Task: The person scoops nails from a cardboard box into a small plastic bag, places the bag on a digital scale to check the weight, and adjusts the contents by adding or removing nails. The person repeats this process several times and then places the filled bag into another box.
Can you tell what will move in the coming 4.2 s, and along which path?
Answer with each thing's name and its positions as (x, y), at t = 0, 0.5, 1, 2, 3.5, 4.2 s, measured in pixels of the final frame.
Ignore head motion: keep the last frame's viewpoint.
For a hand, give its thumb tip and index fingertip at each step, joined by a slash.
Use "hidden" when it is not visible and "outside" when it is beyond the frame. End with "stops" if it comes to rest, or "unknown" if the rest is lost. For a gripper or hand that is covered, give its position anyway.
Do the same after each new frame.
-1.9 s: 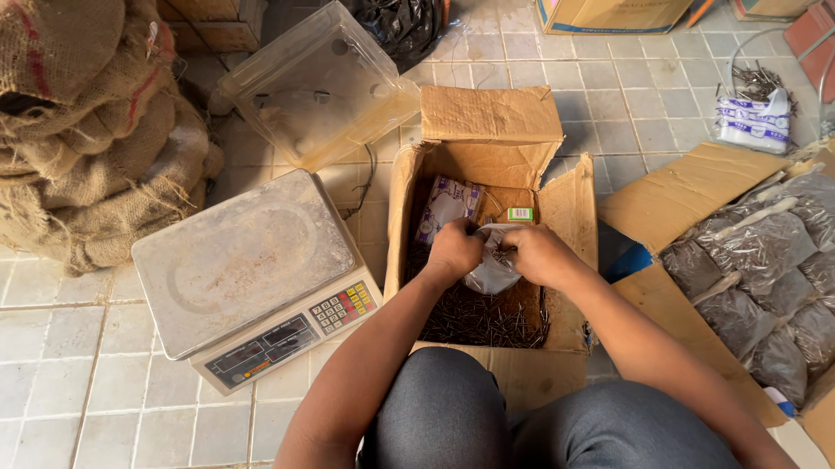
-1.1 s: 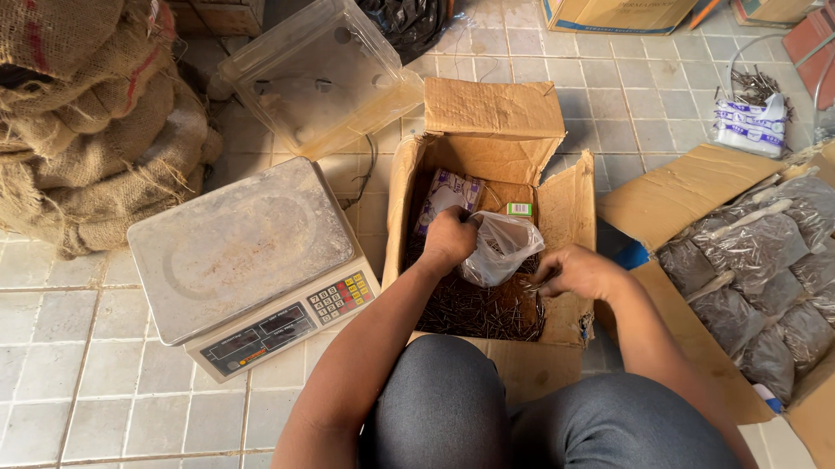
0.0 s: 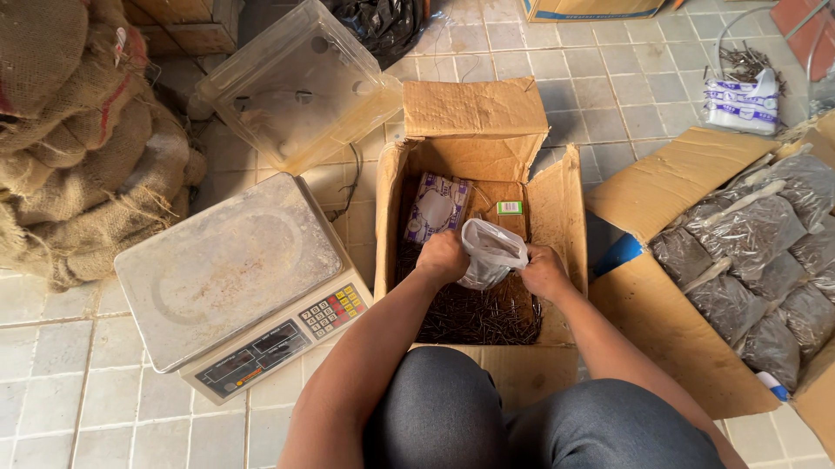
small clear plastic bag of nails: (491, 254) (489, 239) (363, 167) (195, 258) (219, 262) (219, 262)
left hand: (459, 254)/(459, 254) (455, 235)/(456, 238) (321, 159)/(320, 166) (143, 282)/(153, 280) (187, 322)/(155, 289) (155, 348)/(119, 317)
right hand: (508, 261)/(508, 261) (515, 237)/(516, 242) (391, 142)/(397, 149) (223, 223)/(226, 236) (270, 280)/(277, 231) (298, 267)/(299, 221)

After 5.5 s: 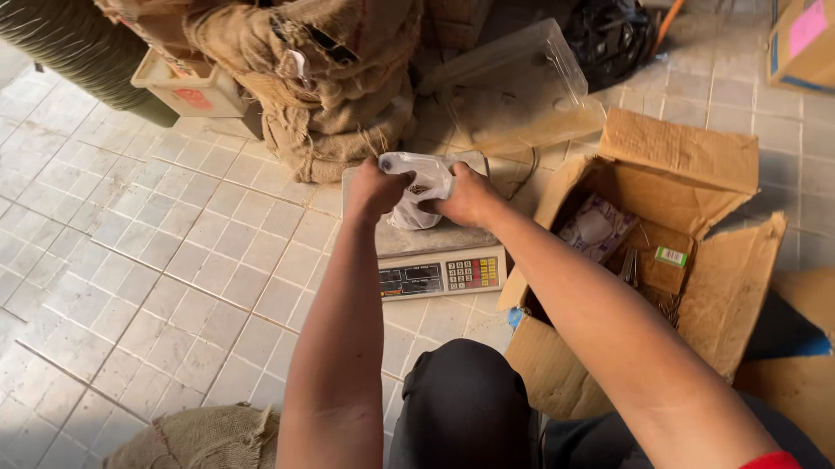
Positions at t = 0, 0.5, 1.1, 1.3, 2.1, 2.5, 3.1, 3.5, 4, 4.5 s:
left hand: (410, 175)/(387, 171) (401, 170)/(368, 164) (344, 174)/(332, 185) (354, 180)/(340, 188) (371, 174)/(358, 182) (380, 171)/(364, 179) stops
right hand: (419, 208)/(447, 179) (457, 221)/(469, 169) (461, 218)/(471, 173) (465, 220)/(476, 176) (456, 222)/(467, 178) (445, 216)/(455, 180) (445, 216)/(455, 181) (447, 215)/(457, 179) (449, 216)/(459, 177) (445, 211)/(454, 178)

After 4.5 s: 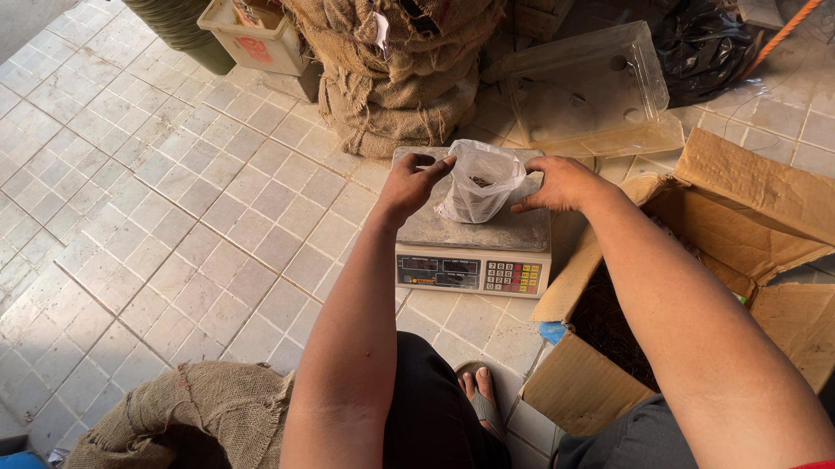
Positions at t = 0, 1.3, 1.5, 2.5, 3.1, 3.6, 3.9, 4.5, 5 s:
small clear plastic bag of nails: (480, 182) (481, 183) (482, 183) (490, 174) (701, 204) (716, 292) (684, 309) (697, 315) (698, 322)
left hand: (456, 156)/(433, 161) (461, 155)/(442, 154) (462, 155)/(443, 154) (462, 126)/(459, 129) (700, 146)/(702, 162) (707, 251)/(689, 249) (665, 264)/(649, 261) (690, 276)/(670, 273) (694, 276)/(676, 272)
right hand: (507, 209)/(520, 176) (506, 200)/(514, 178) (508, 201)/(514, 178) (534, 168)/(526, 177) (738, 204)/(733, 207) (758, 320)/(748, 327) (715, 341)/(717, 337) (650, 376)/(646, 373) (703, 382)/(687, 378)

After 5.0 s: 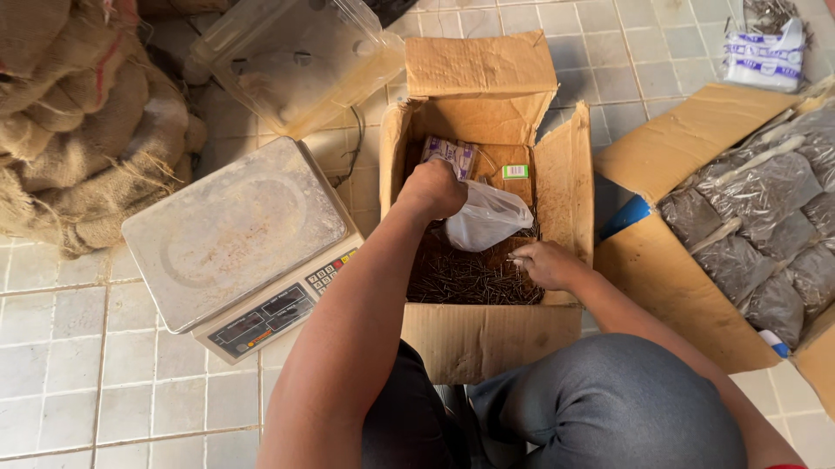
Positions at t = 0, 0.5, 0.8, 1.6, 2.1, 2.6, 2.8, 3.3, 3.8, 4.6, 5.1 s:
small clear plastic bag of nails: (485, 216) (483, 216) (474, 221) (483, 213) (501, 147) (367, 30) (255, 70) (163, 208) (193, 223) (203, 222) (203, 222)
left hand: (457, 182)/(448, 183) (461, 190)/(452, 187) (466, 195)/(456, 191) (463, 183)/(457, 187) (474, 83)/(479, 89) outside outside (36, 175)/(48, 179) (113, 208)/(123, 210) (100, 203)/(71, 184) (100, 208)/(69, 189)
right hand: (520, 257)/(511, 260) (518, 216)/(511, 220) (490, 201)/(490, 196) (500, 207)/(510, 211) (526, 134)/(522, 134) outside/(415, 9) (288, 12)/(295, 24) (202, 180)/(206, 186) (208, 235)/(216, 212) (253, 241)/(252, 201) (248, 240)/(251, 200)

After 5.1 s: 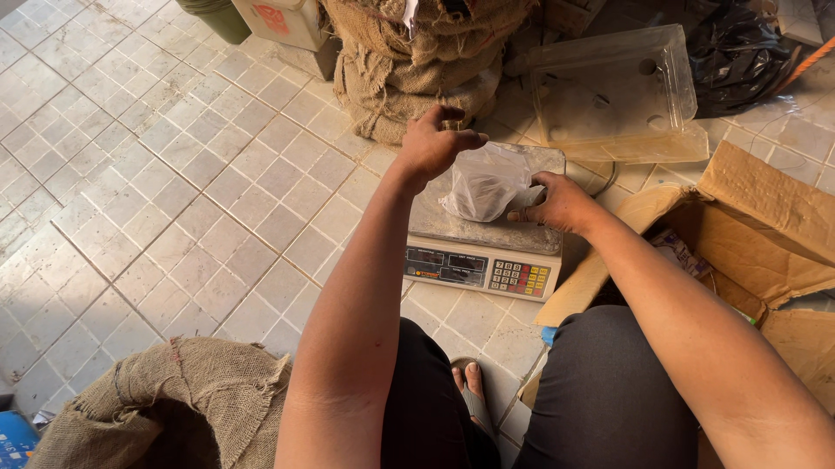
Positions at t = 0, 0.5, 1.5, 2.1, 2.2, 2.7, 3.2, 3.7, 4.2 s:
left hand: (482, 138)/(460, 113) (487, 158)/(471, 132) (488, 157)/(480, 138) (487, 158)/(479, 139) (487, 159)/(478, 141) (474, 157)/(467, 139) (478, 162)/(471, 147) stops
right hand: (509, 216)/(525, 189) (509, 205)/(519, 189) (514, 199)/(523, 181) (513, 196)/(524, 181) (512, 197)/(522, 181) (517, 199)/(528, 184) (529, 183)/(525, 189) (516, 194)/(526, 186) (515, 197)/(527, 183)

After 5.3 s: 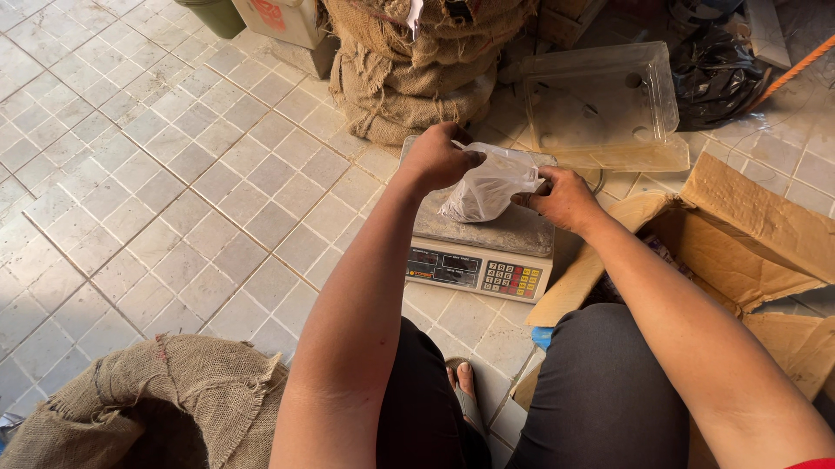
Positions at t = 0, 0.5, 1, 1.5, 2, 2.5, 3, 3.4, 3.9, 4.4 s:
small clear plastic bag of nails: (489, 185) (489, 184) (490, 184) (505, 164) (739, 196) (767, 341) (702, 367) (718, 365) (686, 353) (706, 373)
left hand: (479, 160)/(472, 144) (478, 160)/(470, 145) (475, 162)/(466, 149) (497, 106)/(488, 110) (769, 103)/(744, 107) (786, 288)/(772, 282) (698, 327)/(679, 314) (697, 327)/(690, 320) (674, 320)/(674, 306) (683, 349)/(686, 332)
right hand: (510, 198)/(522, 183) (510, 200)/(521, 184) (507, 200)/(518, 190) (548, 158)/(541, 162) (789, 218)/(781, 225) (802, 369)/(801, 385) (756, 395)/(770, 373) (780, 382)/(769, 395) (765, 381)/(748, 372) (773, 388)/(759, 379)

